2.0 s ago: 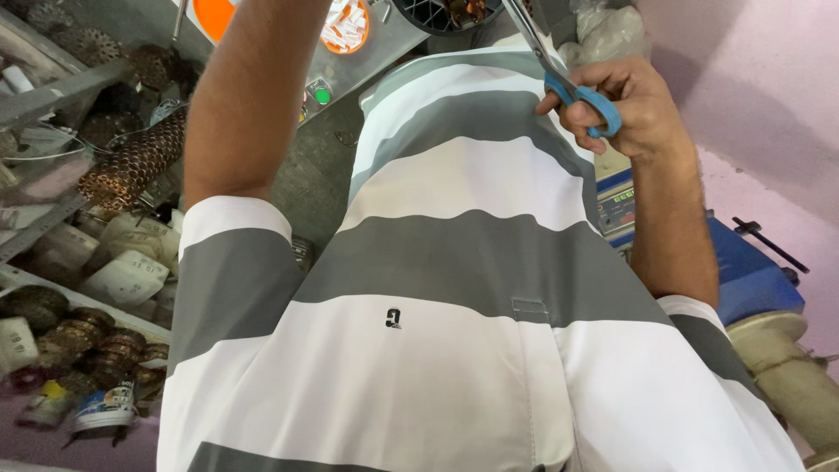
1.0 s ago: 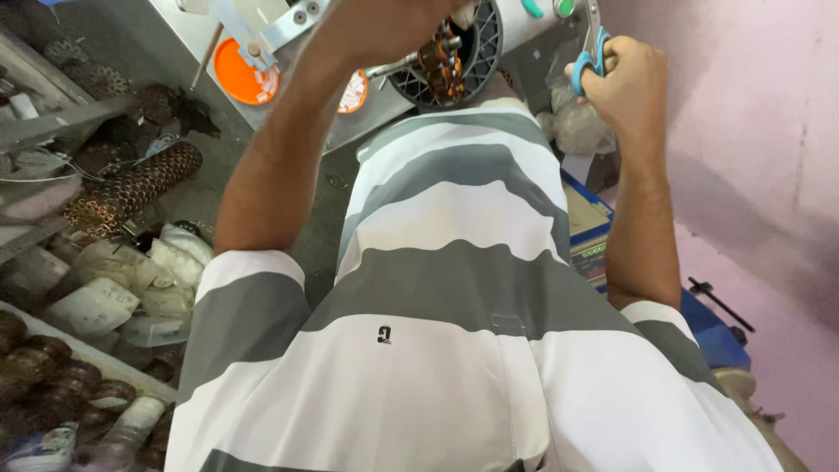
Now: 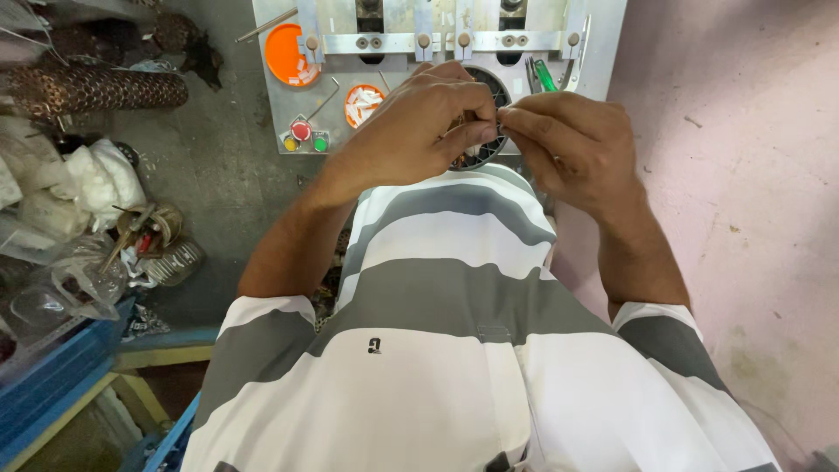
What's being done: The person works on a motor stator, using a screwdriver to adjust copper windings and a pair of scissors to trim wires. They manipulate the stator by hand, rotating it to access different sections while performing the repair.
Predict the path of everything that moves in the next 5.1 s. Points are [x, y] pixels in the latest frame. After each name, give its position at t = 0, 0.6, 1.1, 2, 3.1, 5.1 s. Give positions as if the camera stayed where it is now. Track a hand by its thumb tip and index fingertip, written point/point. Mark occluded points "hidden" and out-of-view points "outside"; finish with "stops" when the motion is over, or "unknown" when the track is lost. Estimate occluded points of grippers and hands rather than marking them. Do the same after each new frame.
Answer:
copper-wound motor stator with shaft: [463, 131] [457, 124] [457, 124] [463, 136] [461, 138] [491, 89]
left hand: [495, 134]/[479, 129] [500, 145]/[492, 98] [497, 132]/[491, 125] [483, 128]/[479, 124] [480, 141]/[478, 132] [464, 91]/[476, 63]
right hand: [504, 122]/[503, 111] [512, 129]/[516, 125] [505, 129]/[509, 118] [504, 121]/[512, 121] [498, 133]/[504, 128] unknown

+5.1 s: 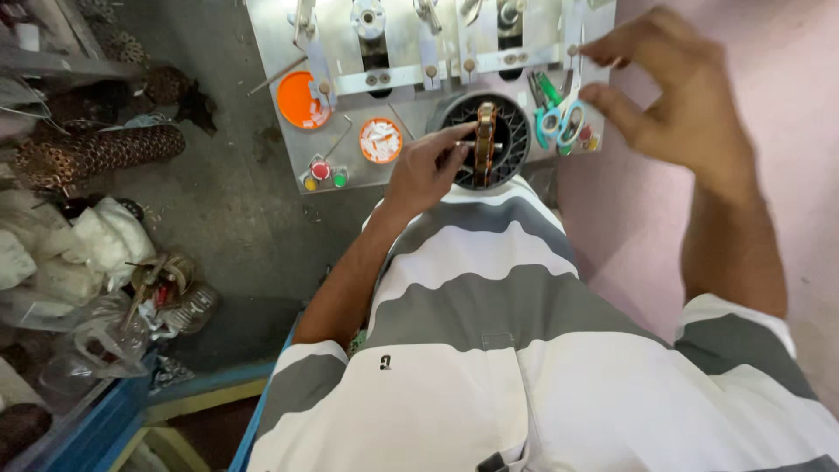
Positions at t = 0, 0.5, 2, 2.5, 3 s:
copper-wound motor stator with shaft: [484, 143] [497, 150] [489, 163] [504, 168] [512, 170]
green-handled screwdriver: [547, 87] [547, 87] [541, 118] hidden hidden
left hand: [460, 149]/[468, 125] [460, 160]/[464, 151] [499, 212]/[497, 122] [512, 198]/[519, 128] [516, 196]/[527, 130]

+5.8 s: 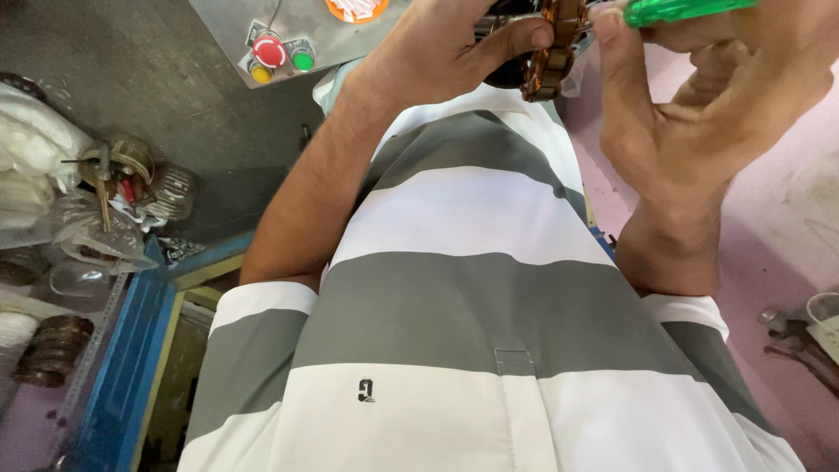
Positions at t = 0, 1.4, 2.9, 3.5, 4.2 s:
copper-wound motor stator with shaft: [556, 42] [559, 60] [619, 79] stops
green-handled screwdriver: [662, 9] [679, 82] [730, 109] [536, 173] [545, 161]
left hand: [536, 35]/[531, 6] [535, 32]/[532, 30] outside outside outside
right hand: [622, 32]/outside [622, 57]/[715, 17] [707, 94]/[780, 55] [494, 157]/[480, 144] [505, 144]/[496, 122]

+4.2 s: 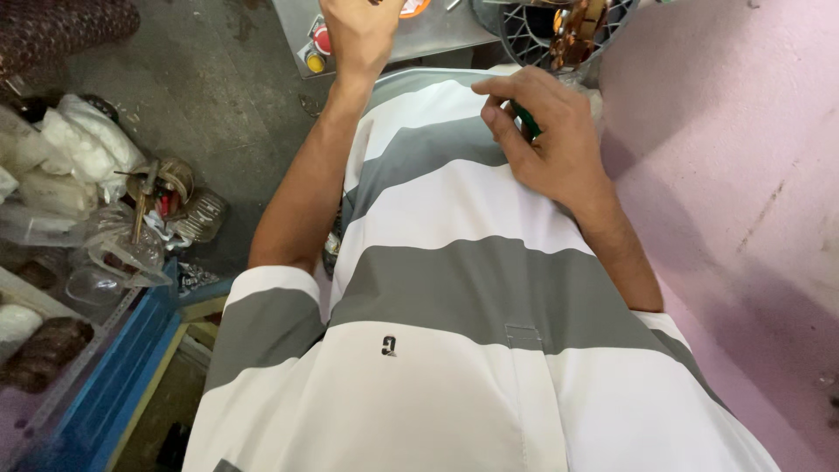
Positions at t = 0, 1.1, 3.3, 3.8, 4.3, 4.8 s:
copper-wound motor stator with shaft: [578, 26] [578, 26] [543, 61] [543, 63] [542, 74] [541, 75]
green-handled screwdriver: [524, 121] [593, 92] [604, 82] [635, 50] [624, 46] [618, 49]
small white insulation strip: hidden [553, 70] [564, 45] [564, 64] [563, 74] [542, 65]
left hand: outside/[402, 5] [548, 70]/[543, 64] [534, 45]/[534, 42] [533, 64]/[542, 38] [527, 87]/[527, 54] [528, 81]/[532, 61]
right hand: [491, 106]/[483, 85] [558, 70]/[567, 70] [582, 71]/[579, 50] [571, 63]/[584, 47] [566, 63]/[586, 48] [564, 58]/[581, 42]

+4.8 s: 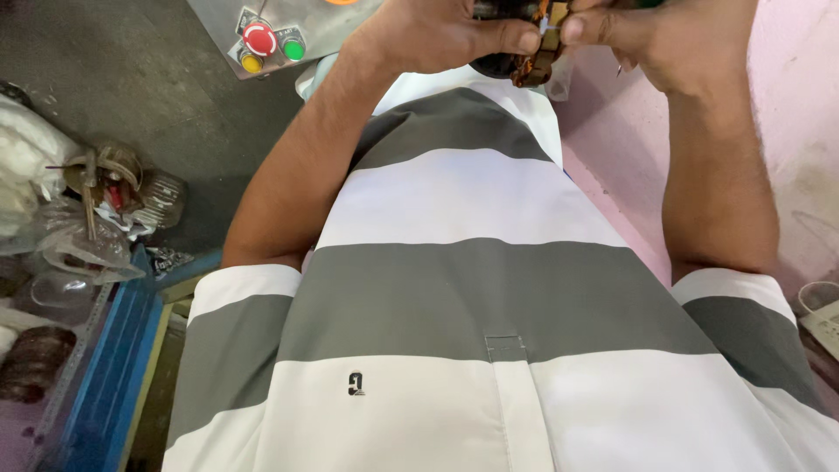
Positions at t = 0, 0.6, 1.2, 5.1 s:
copper-wound motor stator with shaft: [543, 39] outside outside [562, 17]
green-handled screwdriver: [638, 4] outside outside hidden
left hand: [528, 47]/[531, 20] [549, 78]/outside [547, 65]/outside outside
right hand: [571, 17]/outside outside outside outside

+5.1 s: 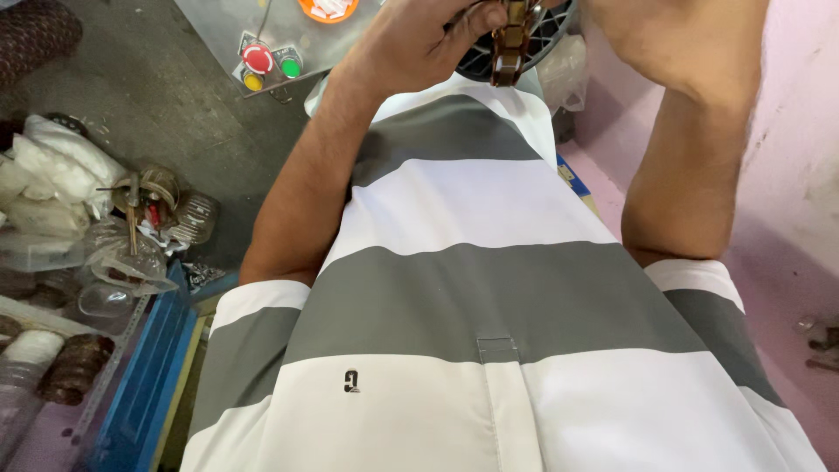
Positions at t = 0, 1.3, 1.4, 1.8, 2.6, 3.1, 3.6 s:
copper-wound motor stator with shaft: [513, 34] [514, 35] [518, 33] [541, 24] stops
green-handled screwdriver: hidden [595, 44] [690, 16] outside [677, 29] [584, 131] [576, 125]
small white insulation strip: hidden hidden hidden hidden [412, 19] [512, 101] [525, 90]
left hand: [494, 20]/[504, 1] [523, 84]/outside unknown
right hand: outside [562, 27]/[626, 15] [611, 9]/outside outside outside [522, 100]/[537, 92] [534, 84]/[545, 88]

